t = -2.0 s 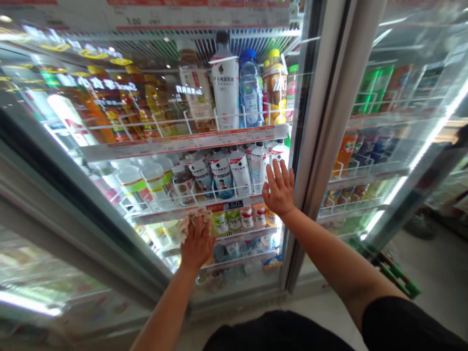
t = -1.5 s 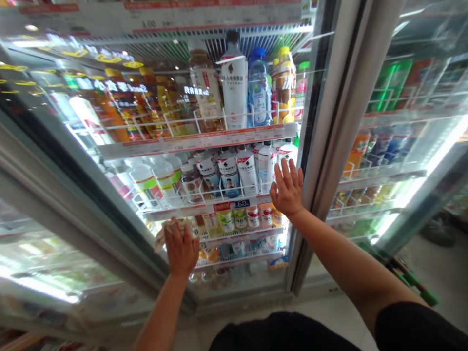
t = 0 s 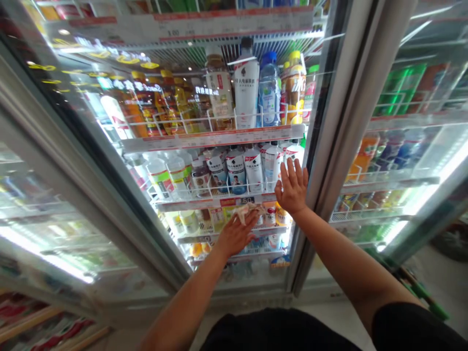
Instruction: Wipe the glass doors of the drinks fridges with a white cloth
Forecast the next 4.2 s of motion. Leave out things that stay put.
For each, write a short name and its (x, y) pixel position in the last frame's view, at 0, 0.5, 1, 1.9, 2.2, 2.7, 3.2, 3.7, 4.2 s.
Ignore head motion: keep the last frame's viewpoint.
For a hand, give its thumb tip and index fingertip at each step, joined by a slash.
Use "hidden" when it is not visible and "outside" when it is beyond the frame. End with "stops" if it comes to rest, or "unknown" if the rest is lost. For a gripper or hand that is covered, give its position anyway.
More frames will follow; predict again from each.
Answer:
white cloth: (246, 212) (242, 187) (228, 154) (132, 176) (187, 185) (184, 169) (208, 165) (194, 157) hidden
left hand: (247, 229)/(252, 213) (242, 200)/(255, 184) (240, 179)/(246, 158) (173, 191)/(159, 174) (199, 195)/(196, 178) (203, 186)/(200, 167) (203, 181)/(203, 158) (208, 176)/(203, 156) (236, 194)/(235, 181)
right hand: (279, 183)/(281, 164) (278, 183)/(281, 165) (279, 183)/(282, 165) (279, 183)/(282, 166) (278, 183)/(282, 166) (278, 183)/(282, 165) (278, 183)/(282, 165) (278, 183)/(281, 165) (248, 198)/(233, 189)

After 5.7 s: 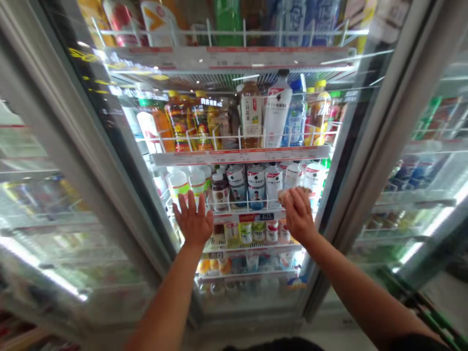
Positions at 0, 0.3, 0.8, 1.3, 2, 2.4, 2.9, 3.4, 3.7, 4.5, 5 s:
white cloth: (290, 196) (291, 167) (267, 160) (226, 190) (208, 159) (203, 164) (189, 175) (214, 175) (232, 185) (295, 193) (280, 206)
right hand: (290, 204)/(288, 193) (293, 187)/(287, 178) (269, 180)/(262, 167) (238, 193)/(223, 183) (218, 182)/(198, 167) (211, 184)/(193, 169) (200, 184)/(183, 172) (227, 187)/(207, 176) (245, 193)/(228, 181) (300, 201)/(295, 191) (291, 210)/(283, 201)

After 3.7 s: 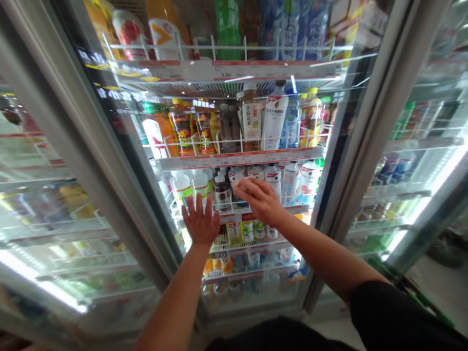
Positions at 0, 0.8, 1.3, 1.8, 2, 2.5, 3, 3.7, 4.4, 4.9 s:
white cloth: (239, 185) (295, 190) (283, 202) (255, 184) (232, 193) (182, 169) (205, 124) (257, 198) (294, 213) (267, 226)
right hand: (251, 192)/(236, 182) (300, 197)/(296, 189) (292, 206)/(286, 198) (263, 200)/(253, 191) (242, 197)/(229, 189) (190, 178)/(175, 168) (217, 150)/(199, 133) (269, 202)/(254, 197) (301, 218)/(295, 210) (276, 227)/(265, 219)

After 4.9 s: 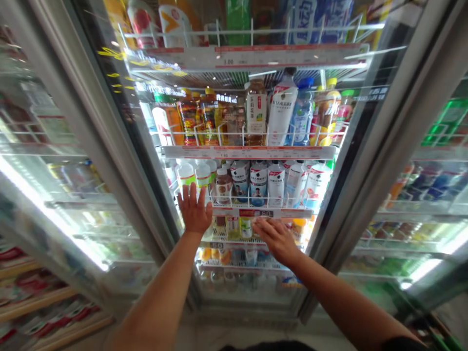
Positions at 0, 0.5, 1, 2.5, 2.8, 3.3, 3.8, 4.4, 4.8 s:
white cloth: (258, 225) (247, 226) (232, 212) (72, 223) (76, 209) outside outside (0, 181) outside
left hand: (210, 203)/(203, 189) (210, 204)/(203, 189) (210, 205)/(205, 189) (82, 219)/(71, 203) (53, 221)/(40, 206) outside (1, 205)/outside outside (5, 213)/outside
right hand: (268, 228)/(257, 218) (256, 232)/(244, 223) (240, 225)/(228, 215) (91, 233)/(66, 221) (92, 220)/(63, 209) (18, 208)/outside (8, 198)/outside (20, 195)/outside outside

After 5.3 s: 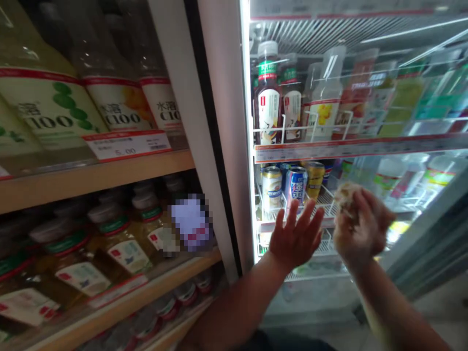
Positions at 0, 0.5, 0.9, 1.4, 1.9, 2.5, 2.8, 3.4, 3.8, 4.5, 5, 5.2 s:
white cloth: (349, 200) (365, 211) (411, 207) (461, 207) outside (427, 189) (393, 189) (326, 210) (329, 229) (347, 180) (337, 175) (361, 205)
left hand: (321, 232)/(321, 210) (317, 224)/(325, 206) (302, 222)/(315, 207) (293, 218)/(311, 204) (295, 217)/(313, 204) (300, 217)/(312, 204) (300, 217)/(311, 205) (309, 228)/(335, 228) (320, 239)/(336, 234) (335, 199)/(377, 189) (332, 197)/(367, 182) (342, 214)/(375, 205)
right hand: (341, 211)/(361, 197) (364, 217)/(381, 203) (408, 213)/(430, 198) (455, 214)/outside (463, 202)/outside (417, 203)/(451, 186) (394, 207)/(418, 189) (339, 226)/(330, 210) (375, 215)/(407, 196) (382, 218)/(401, 202) stops

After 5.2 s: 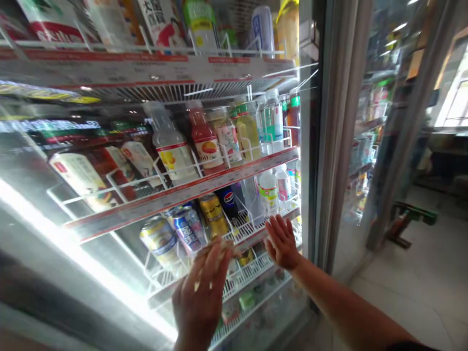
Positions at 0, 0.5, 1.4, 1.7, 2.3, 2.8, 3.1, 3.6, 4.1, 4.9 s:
white cloth: (222, 249) (214, 244) (187, 252) (213, 266) (128, 285) (151, 285) (234, 269) (217, 283) (229, 277) (241, 273)
left hand: (210, 265)/(227, 249) (208, 261)/(222, 245) (187, 268)/(188, 257) (192, 278)/(203, 264) (145, 291)/(138, 287) (166, 301)/(157, 287) (233, 291)/(233, 272) outside outside outside
right hand: (267, 239)/(265, 224) (269, 238)/(267, 225) (270, 239)/(268, 227) (270, 240)/(268, 227) (270, 240)/(269, 229) (269, 246)/(272, 234) (259, 277)/(252, 276) (228, 289)/(217, 286) (227, 290)/(228, 277) (235, 278)/(242, 276)

